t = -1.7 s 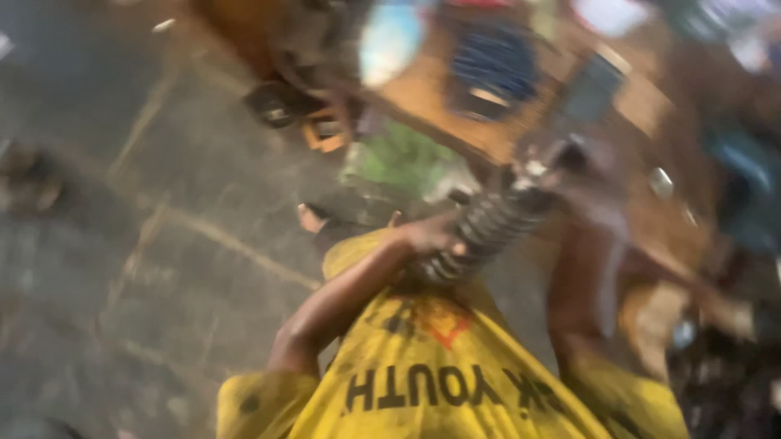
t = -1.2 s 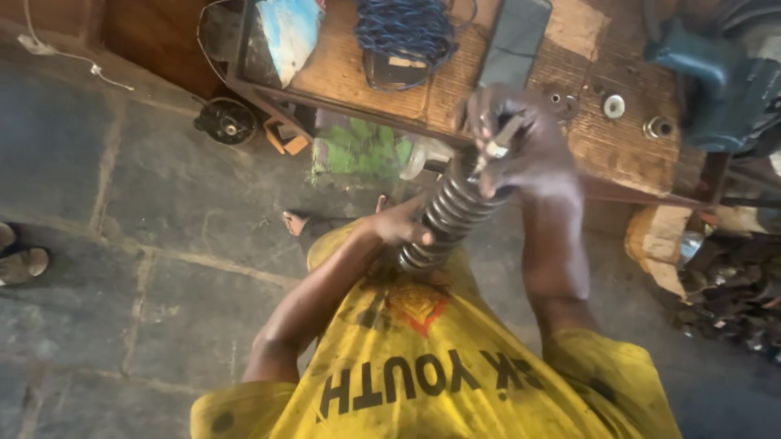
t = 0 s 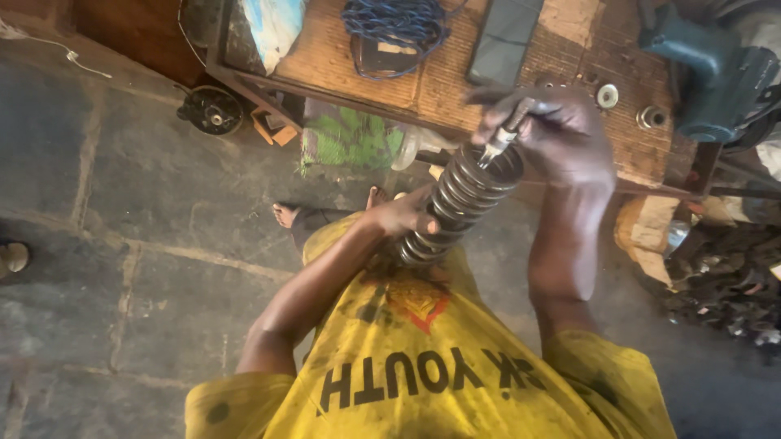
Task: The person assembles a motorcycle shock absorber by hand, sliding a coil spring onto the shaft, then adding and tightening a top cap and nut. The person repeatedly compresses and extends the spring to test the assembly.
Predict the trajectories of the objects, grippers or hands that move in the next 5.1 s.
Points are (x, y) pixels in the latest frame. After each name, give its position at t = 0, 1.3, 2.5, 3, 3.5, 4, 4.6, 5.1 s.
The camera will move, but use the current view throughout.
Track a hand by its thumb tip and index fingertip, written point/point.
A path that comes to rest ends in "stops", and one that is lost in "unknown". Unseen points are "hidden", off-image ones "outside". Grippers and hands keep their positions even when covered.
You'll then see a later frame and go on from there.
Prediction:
shock absorber with coil spring: (464, 199) (465, 204) (472, 211) (466, 209) (433, 191) (420, 142) (409, 185) (406, 184)
left hand: (433, 228)/(464, 188) (441, 237)/(453, 195) (437, 247)/(462, 207) (439, 248)/(464, 219) (415, 231)/(439, 178) (401, 192)/(409, 165) (409, 220)/(419, 169) (404, 221)/(425, 184)
right hand: (527, 139)/(505, 124) (497, 162)/(494, 150) (513, 169)/(507, 157) (503, 157)/(499, 139) (714, 69)/(731, 43) (616, 90)/(635, 71) (414, 83)/(402, 88) (401, 93)/(387, 120)

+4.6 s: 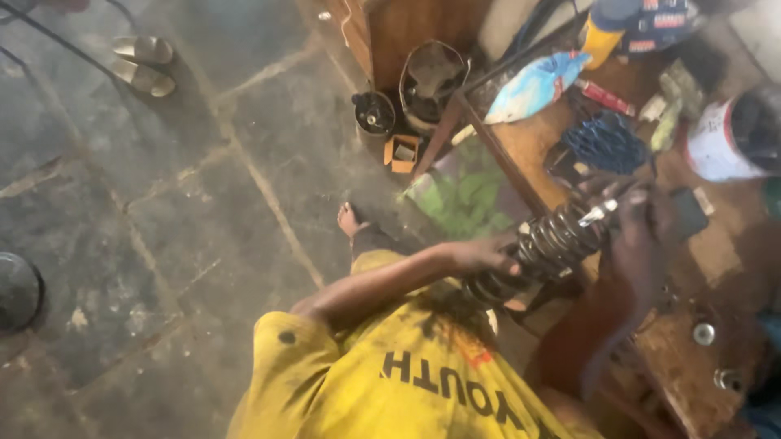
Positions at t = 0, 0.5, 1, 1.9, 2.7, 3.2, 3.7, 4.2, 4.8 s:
shock absorber with coil spring: (545, 248) (546, 245) (554, 247) (550, 234) (522, 219) (528, 222) (525, 242) (546, 248) (556, 250)
left hand: (514, 271)/(541, 244) (514, 269)/(535, 258) (486, 308)/(505, 275) (496, 269)/(508, 245) (505, 306)/(522, 265) (478, 284)/(508, 240) (583, 189)/(589, 206) (616, 205)/(624, 218) (502, 267)/(521, 255)
right hand: (644, 185)/(623, 181) (628, 183)/(599, 193) (673, 193)/(630, 199) (582, 223)/(598, 184) (531, 221)/(534, 171) (551, 211)/(535, 182) (552, 230)/(538, 202) (583, 248)/(560, 223) (552, 258)/(538, 244)

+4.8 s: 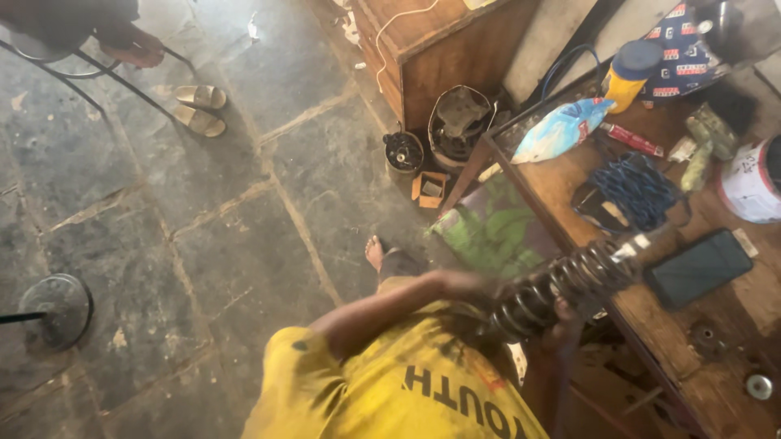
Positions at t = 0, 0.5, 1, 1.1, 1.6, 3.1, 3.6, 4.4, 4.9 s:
shock absorber with coil spring: (561, 288) (591, 294) (606, 271) (596, 262) (541, 285) (549, 276) (564, 285) (568, 286) (571, 301)
left hand: (509, 303)/(528, 293) (526, 341)/(533, 333) (552, 309)/(556, 286) (544, 296)/(543, 278) (499, 320)/(509, 302) (502, 312)/(513, 285) (512, 320)/(522, 286) (507, 321)/(520, 294) (526, 348)/(541, 322)
right hand: (557, 296)/(544, 282) (603, 293)/(591, 275) (616, 268)/(604, 248) (612, 270)/(600, 250) (753, 334)/outside (719, 353)/(741, 360) (702, 345)/(727, 343) (708, 336)/(730, 331) (708, 344)/(728, 337)

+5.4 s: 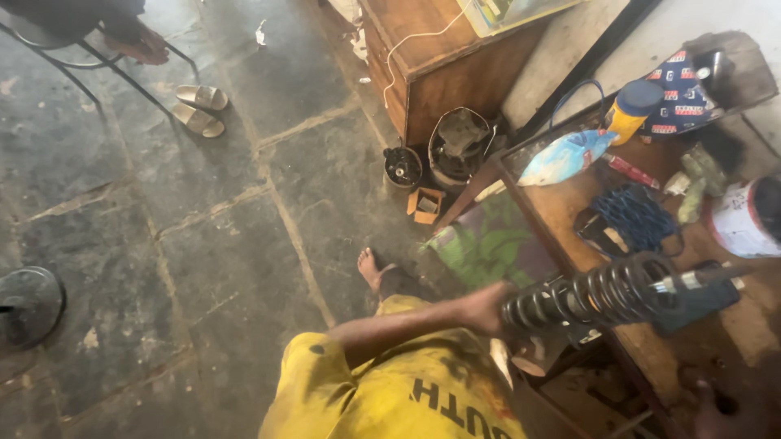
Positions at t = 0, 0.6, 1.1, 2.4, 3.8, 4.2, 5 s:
shock absorber with coil spring: (588, 296) (591, 300) (565, 289) (550, 300) (549, 294) (550, 298) (545, 300)
dark metal top cap disc: hidden hidden hidden hidden hidden (595, 229) (579, 241)
left hand: (520, 347)/(539, 320) (519, 351)/(543, 312) (520, 335)/(535, 314) (532, 307)/(551, 317) (538, 298)/(550, 308) (542, 300)/(549, 312) (536, 301)/(545, 304)
right hand: (697, 371)/(702, 364) (693, 374)/(714, 381) (632, 317)/(622, 303) (601, 263)/(588, 238) (620, 222)/(595, 228) (615, 216)/(602, 235) (589, 225)/(566, 238)

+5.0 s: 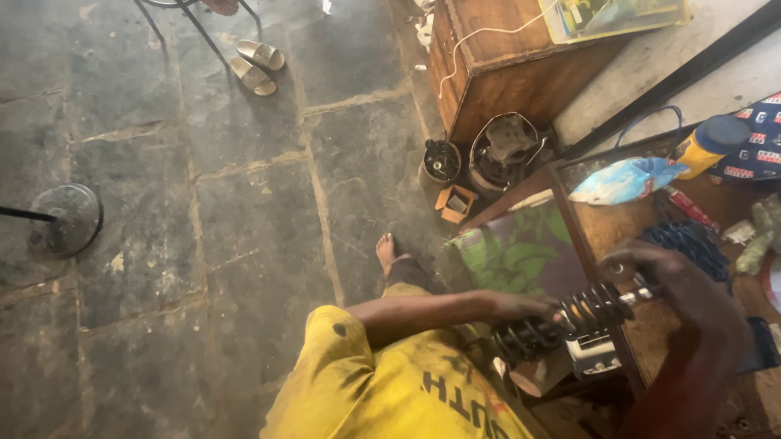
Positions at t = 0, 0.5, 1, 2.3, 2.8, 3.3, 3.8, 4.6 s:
dark metal top cap disc: (617, 267) (631, 242) hidden (684, 293) (687, 306) (685, 309) (613, 315) (611, 297)
left hand: (557, 319)/(563, 323) (556, 316)/(560, 311) (555, 311)/(558, 321) (557, 332)/(574, 333) (545, 335)/(570, 322) (545, 335)/(568, 322) (534, 337)/(564, 330) (541, 319)/(563, 328)
right hand: (633, 252)/(604, 262) (630, 243)/(621, 235) (701, 263)/(716, 238) (691, 309)/(676, 278) (684, 310)/(675, 280) (689, 326)/(686, 289) (699, 354)/(706, 305) (687, 415)/(711, 417)

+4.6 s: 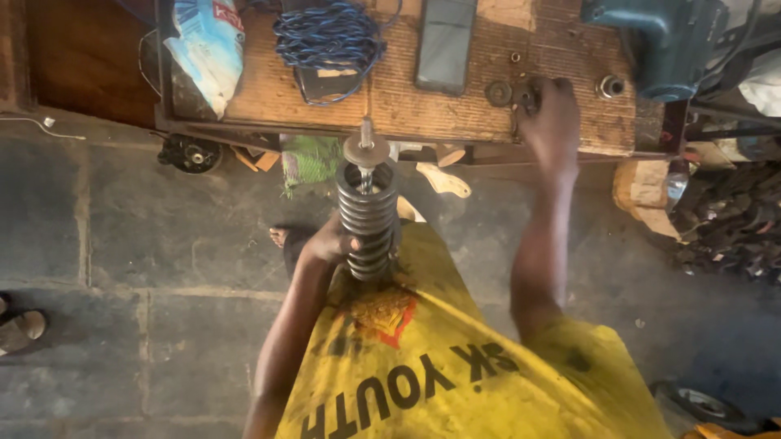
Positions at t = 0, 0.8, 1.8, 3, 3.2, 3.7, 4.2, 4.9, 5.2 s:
shock absorber with coil spring: (367, 217) (382, 216) (349, 215) (372, 207) (388, 208) (401, 229) (385, 217) (390, 211) (398, 211)
dark metal top cap disc: (366, 149) (392, 148) (329, 152) (375, 135) (399, 133) (418, 173) (390, 146) (397, 136) (416, 142)
shiny silver cup washer: (527, 98) (411, 103) hidden hidden hidden (571, 123) (483, 139) (481, 147) (424, 119)
metal sleeve nut: (610, 87) (610, 87) (610, 87) (604, 72) (608, 85) hidden hidden hidden (445, 153)
left hand: (354, 245)/(386, 204) (369, 247)/(395, 199) (343, 246)/(373, 200) (362, 236)/(389, 192) (373, 238)/(399, 190) (383, 261)/(418, 210) (372, 245)/(408, 204) (377, 240)/(409, 200) (381, 242)/(415, 202)
right hand: (520, 104)/(530, 83) (433, 130)/(424, 74) (608, 95)/(631, 67) (620, 72)/(634, 45) (617, 78)/(626, 57) (613, 123)/(552, 125) (488, 138)/(492, 109) (482, 172)/(488, 125) (434, 139)/(430, 97)

